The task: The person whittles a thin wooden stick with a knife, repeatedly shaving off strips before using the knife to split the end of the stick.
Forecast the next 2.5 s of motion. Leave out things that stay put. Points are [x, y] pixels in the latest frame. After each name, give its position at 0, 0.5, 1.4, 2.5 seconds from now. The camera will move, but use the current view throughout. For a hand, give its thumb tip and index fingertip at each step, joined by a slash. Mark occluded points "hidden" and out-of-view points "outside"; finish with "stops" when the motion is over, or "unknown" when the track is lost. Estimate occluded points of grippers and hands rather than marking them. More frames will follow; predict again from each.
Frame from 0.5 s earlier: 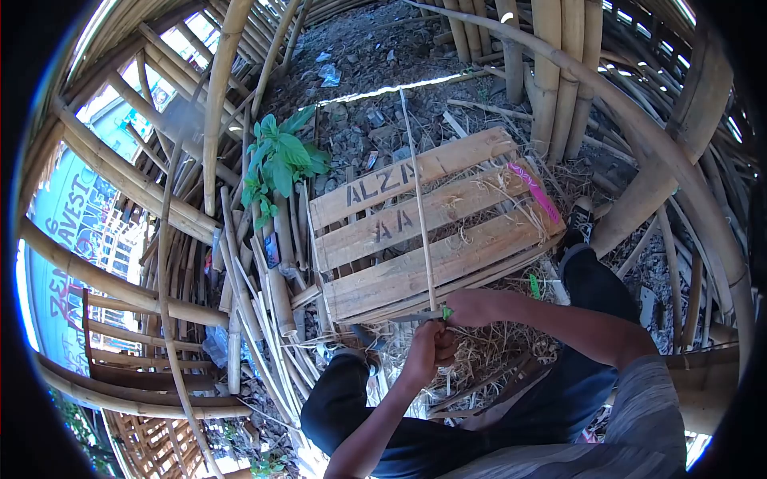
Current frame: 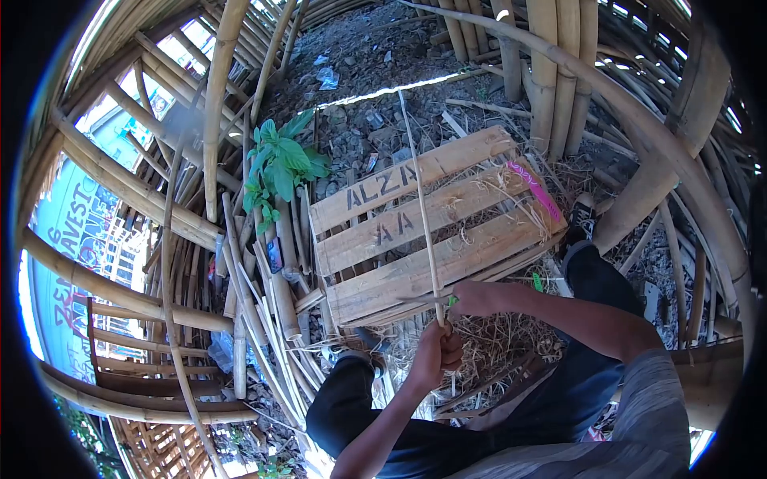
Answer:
right hand: [454, 308]/[465, 304] [459, 304]/[471, 296] [455, 292]/[461, 287] [461, 299]/[466, 291]

